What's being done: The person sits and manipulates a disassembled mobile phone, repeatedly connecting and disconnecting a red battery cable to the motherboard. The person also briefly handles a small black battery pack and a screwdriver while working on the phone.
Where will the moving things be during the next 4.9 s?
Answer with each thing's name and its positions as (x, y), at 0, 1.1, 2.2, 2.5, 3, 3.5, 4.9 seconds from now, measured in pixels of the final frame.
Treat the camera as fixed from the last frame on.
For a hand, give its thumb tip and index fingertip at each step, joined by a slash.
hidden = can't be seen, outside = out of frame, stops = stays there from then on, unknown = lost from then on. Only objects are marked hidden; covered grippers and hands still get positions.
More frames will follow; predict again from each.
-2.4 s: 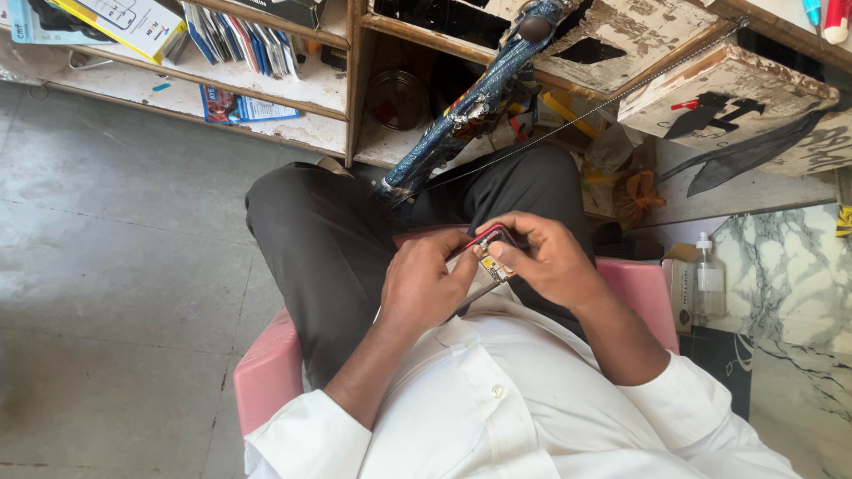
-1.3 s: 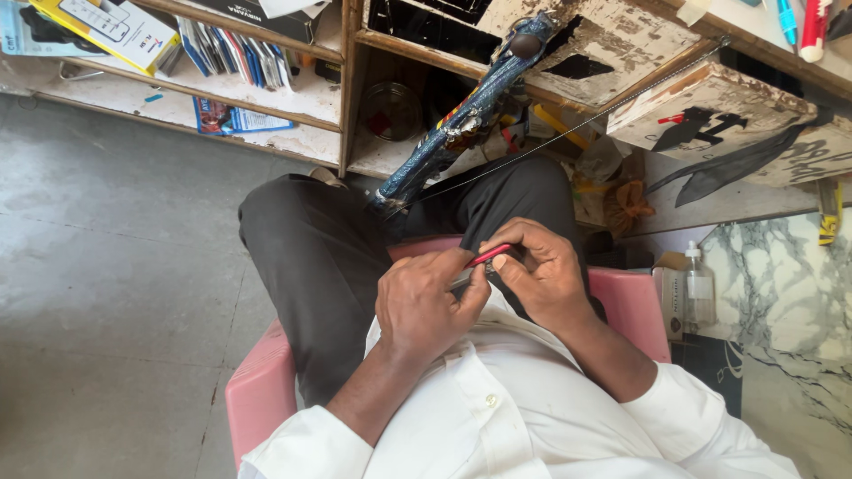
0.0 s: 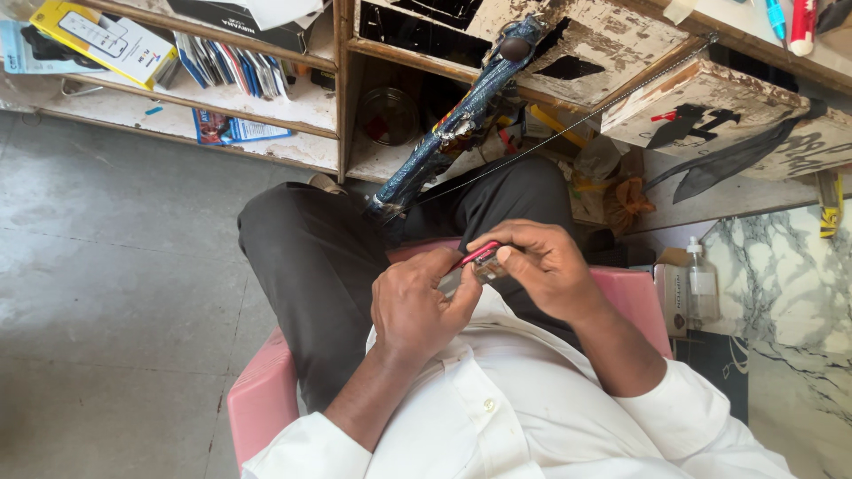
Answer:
red disassembled phone: (471, 270) (463, 287) (461, 282) (456, 280) (426, 251) (425, 247) (438, 224)
black POWER phone battery: hidden hidden hidden hidden outside outside (479, 233)
left hand: (474, 269)/(462, 264) (458, 259)/(457, 247) (458, 249)/(453, 247) (453, 242)/(452, 243) (401, 213)/(409, 207) (400, 210)/(407, 211) (408, 214)/(418, 204)
right hand: (497, 251)/(475, 249) (499, 252)/(478, 237) (479, 253)/(462, 236) (464, 245)/(452, 219) outside outside (491, 237)/(488, 217)

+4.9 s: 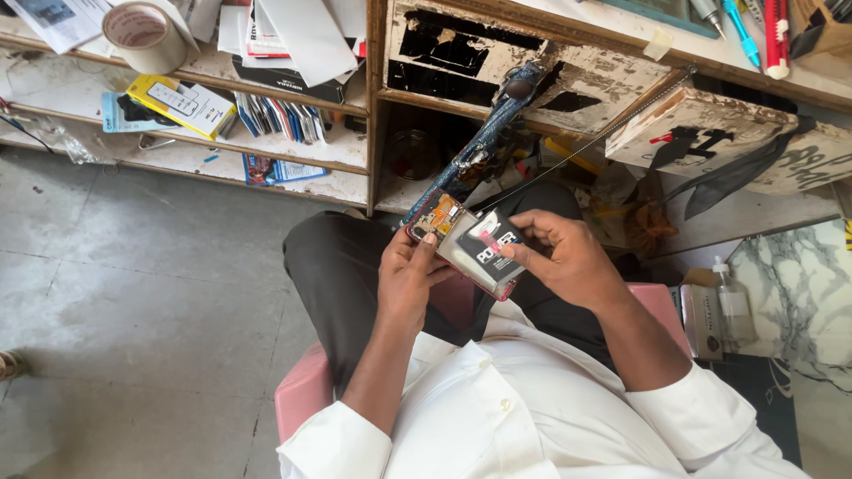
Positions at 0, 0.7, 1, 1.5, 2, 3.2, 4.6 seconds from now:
red disassembled phone: (458, 242) (463, 248) (464, 248) (470, 242) (462, 240) (476, 249) (474, 257)
black POWER phone battery: (494, 247) (479, 257) (479, 255) (480, 249) (475, 248) (481, 257) (477, 266)
left hand: (430, 234)/(439, 225) (436, 236)/(443, 229) (435, 237)/(442, 227) (434, 237)/(439, 223) (436, 237)/(440, 221) (439, 236)/(445, 222) (460, 244)/(454, 224)
right hand: (505, 250)/(502, 233) (492, 260)/(500, 236) (490, 262)/(496, 236) (494, 258)/(496, 226) (489, 264)/(490, 238) (504, 256)/(486, 249) (489, 255)/(480, 250)

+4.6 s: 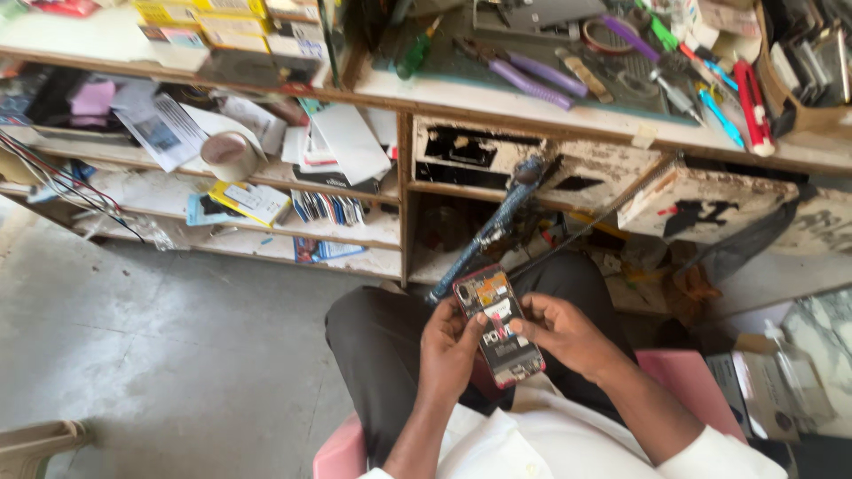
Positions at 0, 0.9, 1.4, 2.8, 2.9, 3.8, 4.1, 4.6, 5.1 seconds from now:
red disassembled phone: (498, 326) (502, 329) (498, 333) (505, 334) (506, 334) (510, 336) (494, 320) (504, 338) (510, 360)
black POWER phone battery: (502, 335) (507, 343) (503, 346) (510, 348) (511, 348) (515, 349) (502, 330) (514, 342) (519, 358)
left hand: (484, 314)/(478, 295) (492, 321)/(485, 303) (483, 320)/(483, 305) (499, 324)/(496, 317) (499, 326)/(496, 321) (498, 329)/(496, 312) (478, 317)/(476, 301) (475, 356)/(448, 280) (491, 370)/(482, 338)
right hand: (512, 324)/(505, 319) (514, 318)/(507, 309) (512, 320)/(503, 313) (514, 319)/(506, 309) (514, 319)/(507, 309) (517, 312)/(506, 305) (512, 322)/(504, 300) (524, 331)/(495, 325) (523, 341)/(487, 341)

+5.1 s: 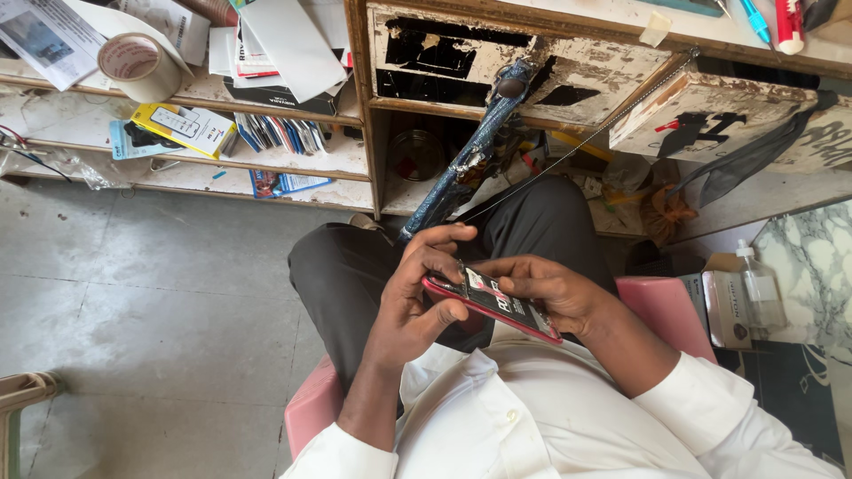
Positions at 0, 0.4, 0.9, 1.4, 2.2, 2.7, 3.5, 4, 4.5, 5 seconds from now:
red disassembled phone: (490, 301) (486, 301) (481, 298) (480, 299) (469, 287) stops
left hand: (470, 317)/(459, 280) (473, 294)/(457, 286) (477, 280)/(453, 275) (478, 276)/(460, 276) (473, 272)/(455, 270) (473, 273)/(453, 271) (468, 273)/(455, 270) (472, 273)/(453, 272) stops
right hand: (503, 279)/(465, 278) (491, 281)/(461, 278) (487, 297)/(456, 295) (483, 298)/(455, 295) (480, 290)/(453, 286) (481, 291)/(459, 282) (479, 292)/(452, 282) (479, 292)/(457, 290) stops

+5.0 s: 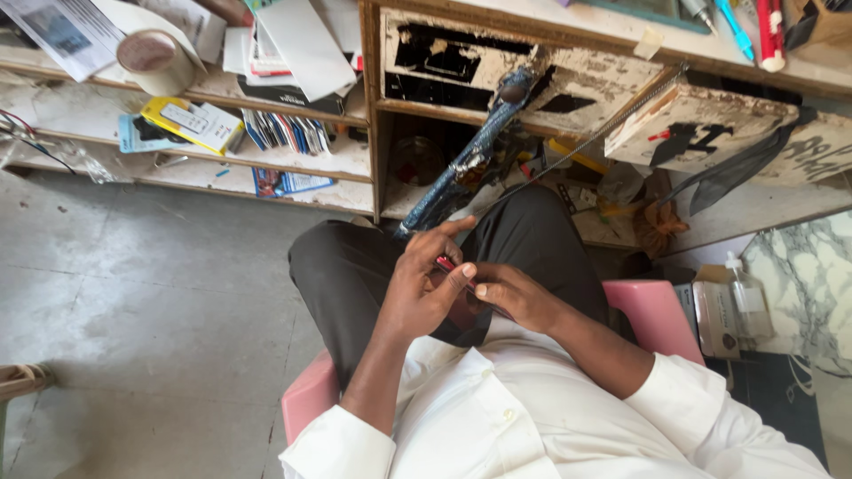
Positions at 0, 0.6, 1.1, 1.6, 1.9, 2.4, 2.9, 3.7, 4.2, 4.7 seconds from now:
red disassembled phone: (467, 281) (465, 279) (463, 277) (482, 299) (474, 301) (468, 301) (468, 300) (466, 296) (466, 273) (467, 263)
black POWER phone battery: hidden hidden hidden (488, 295) (481, 300) (475, 302) (474, 301) (471, 294) (476, 276) (477, 265)
left hand: (475, 269)/(454, 267) (475, 270)/(456, 268) (474, 270)/(453, 269) (468, 281)/(453, 282) (452, 281)/(437, 284) (435, 276)/(430, 283) (441, 276)/(431, 280) (451, 270)/(442, 271) (441, 271)/(422, 193) (439, 263)/(430, 198)
right hand: (479, 289)/(456, 285) (479, 292)/(458, 289) (478, 291)/(458, 291) (513, 253)/(460, 276) (502, 262)/(456, 278) (497, 266)/(450, 274) (491, 269)/(450, 276) (482, 326)/(447, 278) (469, 317)/(458, 242) (473, 300)/(463, 230)

